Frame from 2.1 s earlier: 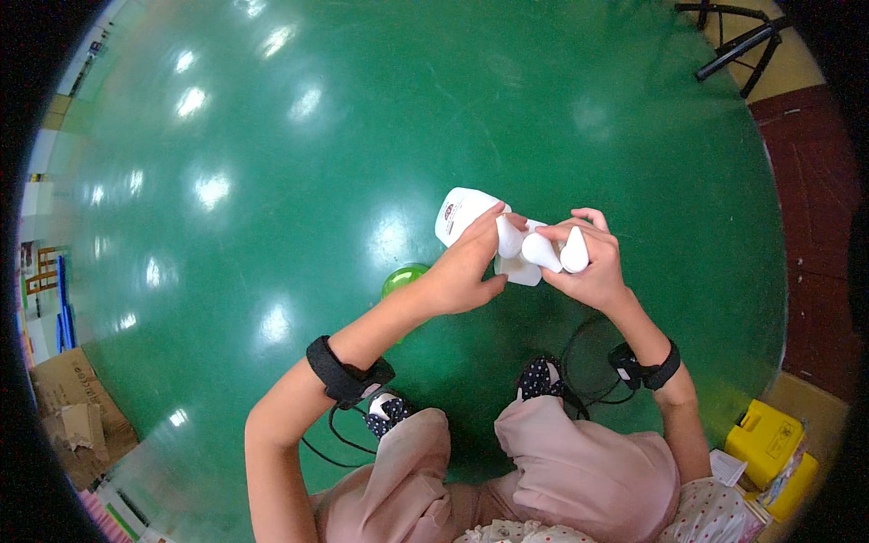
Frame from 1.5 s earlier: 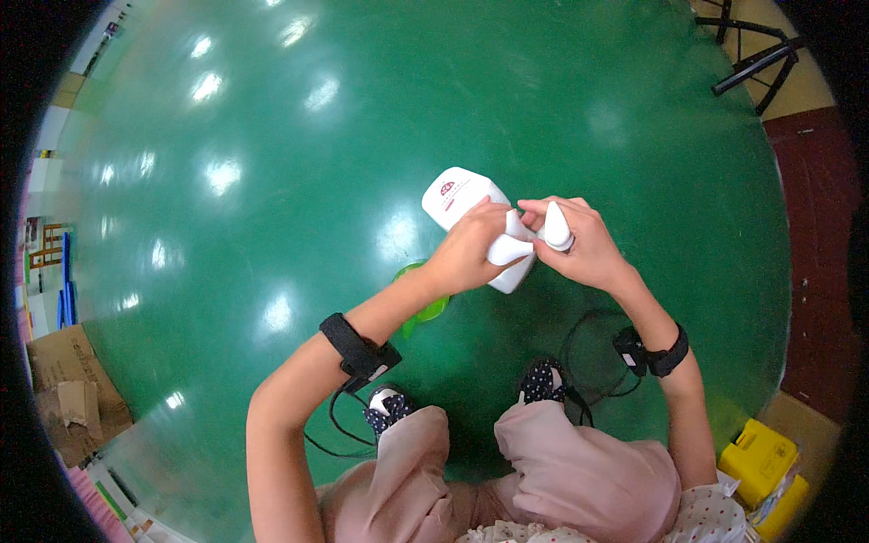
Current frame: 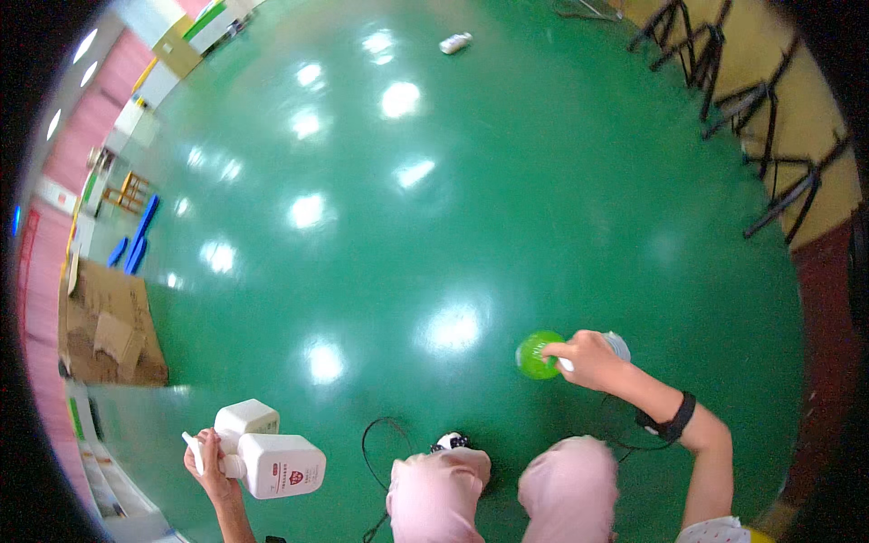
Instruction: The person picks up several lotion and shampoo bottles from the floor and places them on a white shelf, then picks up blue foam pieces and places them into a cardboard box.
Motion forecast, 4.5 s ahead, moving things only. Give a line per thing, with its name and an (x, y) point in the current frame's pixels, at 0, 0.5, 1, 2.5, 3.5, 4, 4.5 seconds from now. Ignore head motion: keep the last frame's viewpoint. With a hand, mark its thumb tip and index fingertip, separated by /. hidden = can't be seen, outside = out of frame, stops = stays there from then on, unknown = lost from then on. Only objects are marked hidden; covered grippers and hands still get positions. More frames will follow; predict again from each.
white square pump bottle with red logo: (281, 466) (183, 415) outside hidden hidden hidden hidden
white square pump bottle: (247, 421) (87, 399) outside hidden hidden hidden hidden
green pump bottle: (539, 354) (456, 66) (118, 278) hidden hidden hidden hidden
tall white pump bottle with blue label: (612, 349) (378, 319) (102, 240) hidden hidden hidden hidden
left hand: (211, 433)/(211, 443) (115, 449)/(123, 464) outside unknown
right hand: (566, 366)/(557, 358) (468, 22)/(445, 27) (82, 252)/(74, 275) unknown

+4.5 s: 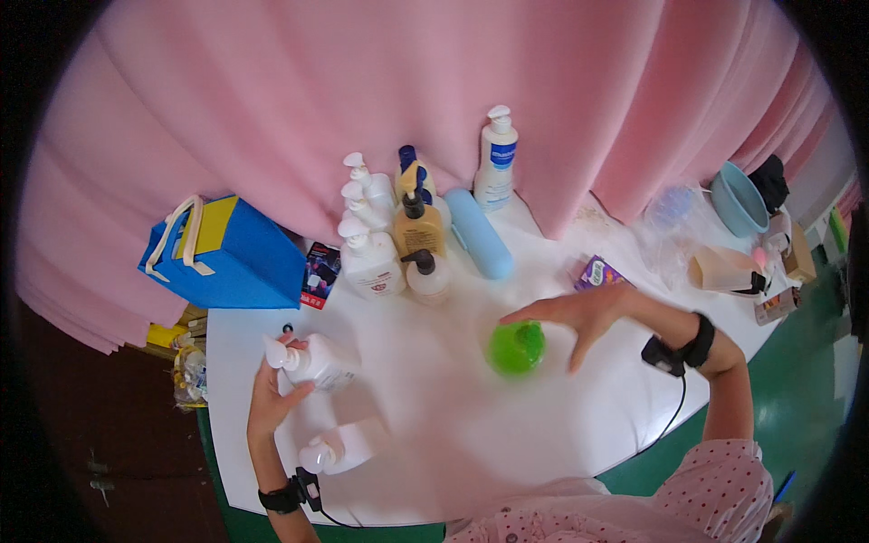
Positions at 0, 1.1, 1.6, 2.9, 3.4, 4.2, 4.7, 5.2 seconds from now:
white square pump bottle with red logo: (346, 445) (346, 445) (346, 445) (372, 282) (328, 284) stops
white square pump bottle: (318, 362) (349, 393) (549, 262) (497, 249) stops
left hand: (310, 385)/(292, 336) (353, 423)/(332, 362) (333, 491)/(290, 412) (369, 307)/(355, 275) (552, 535)/(567, 501) outside outside outside
right hand: (549, 379)/(500, 335) (420, 437)/(390, 347) (540, 269)/(556, 221) (539, 461)/(536, 432) outside/(579, 536) unknown

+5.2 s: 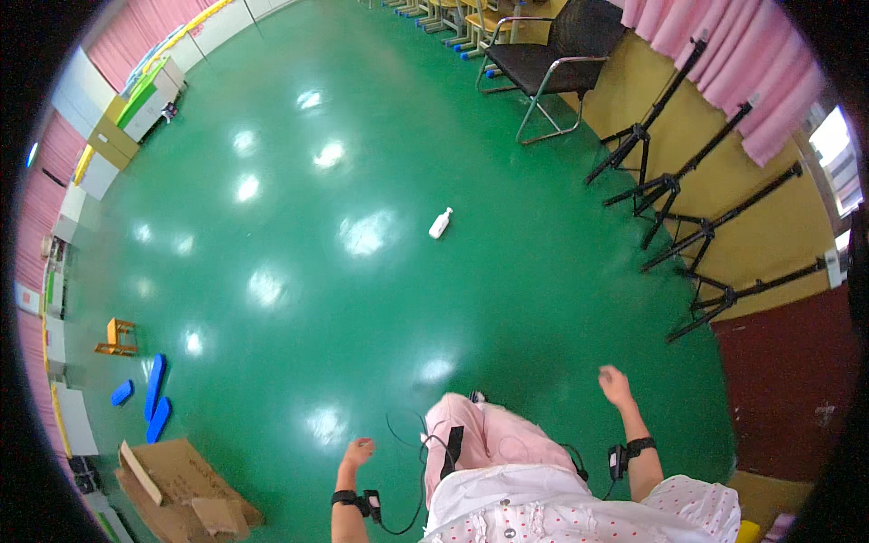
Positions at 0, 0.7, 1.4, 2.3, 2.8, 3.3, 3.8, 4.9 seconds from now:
small round white pump bottle: (440, 224) (417, 195) (295, 347) (376, 516) hidden hidden hidden hidden
left hand: (372, 443)/(370, 442) (423, 205)/(413, 200) (342, 337)/(306, 376) outside unknown
right hand: (597, 377)/(597, 374) (412, 188)/(411, 188) (311, 350)/(283, 354) (395, 505)/(389, 503) unknown

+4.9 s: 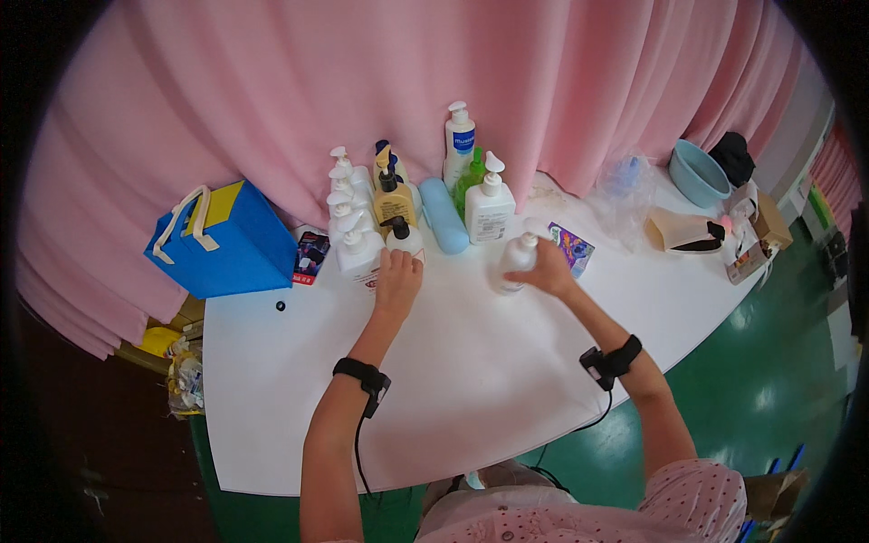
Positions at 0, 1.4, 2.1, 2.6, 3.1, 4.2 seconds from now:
white square pump bottle: (489, 210) (489, 210) (489, 210) (489, 210) (469, 218) (430, 176)
green pump bottle: (467, 187) (467, 187) (467, 187) (467, 187) (467, 187) (446, 229)
small round white pump bottle: (516, 262) (521, 206) (440, 226) (410, 162) stops
light blue oblong case: (443, 216) (439, 224) (451, 347) (438, 361) (443, 363) (449, 362)
left hand: (405, 274)/(406, 262) (459, 271)/(463, 252) (447, 406)/(440, 363) (419, 412)/(401, 372) stops
right hand: (513, 276)/(525, 240) (508, 231)/(526, 200) (451, 256)/(466, 236) (450, 267)/(450, 245) (466, 238)/(486, 220) (444, 252)/(452, 197)

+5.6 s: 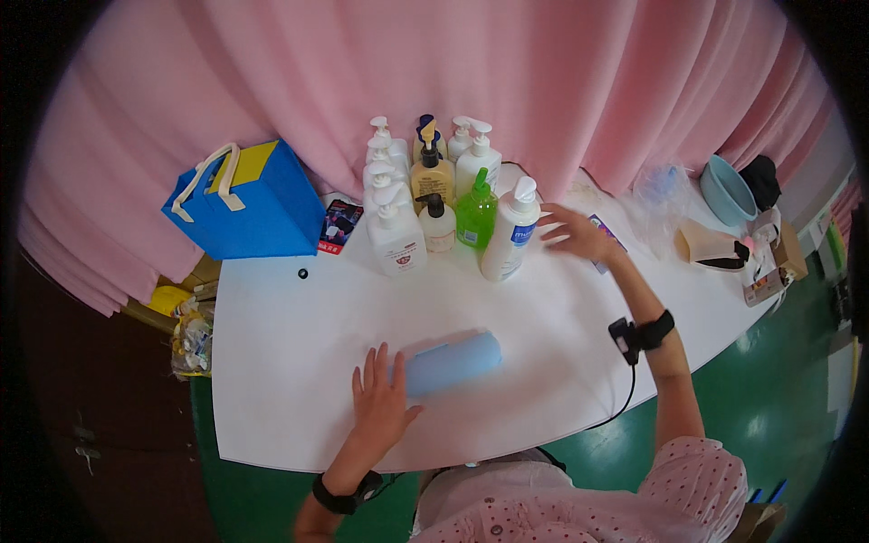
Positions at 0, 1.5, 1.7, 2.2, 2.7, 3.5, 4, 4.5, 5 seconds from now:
tall white pump bottle with blue label: (512, 235) (512, 235) (512, 235) (497, 225) stops
light blue oblong case: (449, 365) (449, 365) (449, 365) (453, 367) (479, 344) (527, 206) stops
right hand: (552, 235)/(542, 199) (496, 224)/(494, 182) (514, 228)/(510, 197) (489, 257)/(508, 224) (527, 373)/(524, 326) (519, 270)/(515, 254) (538, 501)/(576, 474) unknown

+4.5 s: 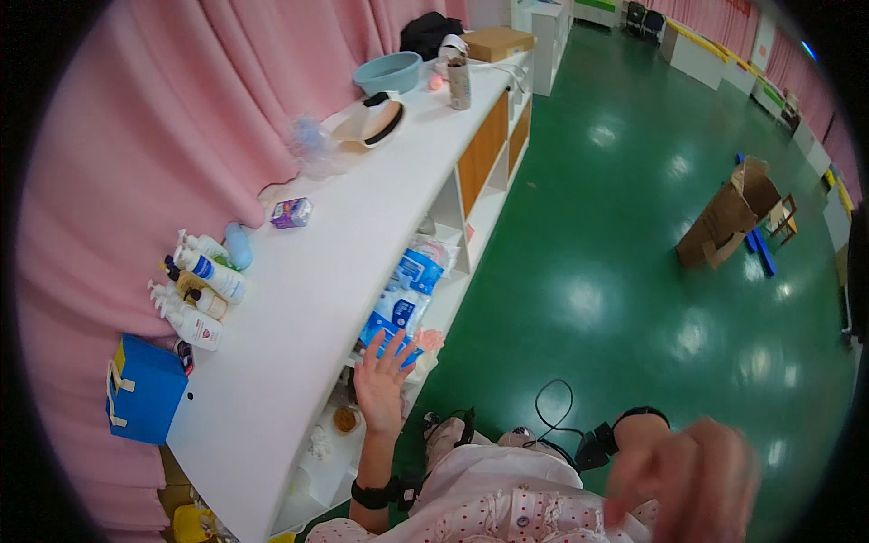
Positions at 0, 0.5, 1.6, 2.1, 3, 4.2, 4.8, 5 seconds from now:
cream sun visor with black band: (371, 121) (371, 121) (372, 103) stops
tube of colored pencils: (459, 84) (459, 84) (459, 84) (459, 84) (419, 92) (418, 84) (409, 72) (413, 49)
left hand: (347, 362)/(372, 333) (419, 297)/(440, 281) (356, 187)/(333, 190) (381, 178)/(350, 172) (414, 156)/(384, 147) (427, 120)/(404, 126) (416, 107)/(391, 110) (427, 103)/(398, 104)
right hand: (716, 524)/(684, 531) (757, 358)/(742, 381) (395, 78)/(397, 90) (434, 115)/(430, 108) (423, 116)/(414, 98) (427, 98)/(416, 89) (425, 81)/(416, 63) (433, 70)/(419, 57)

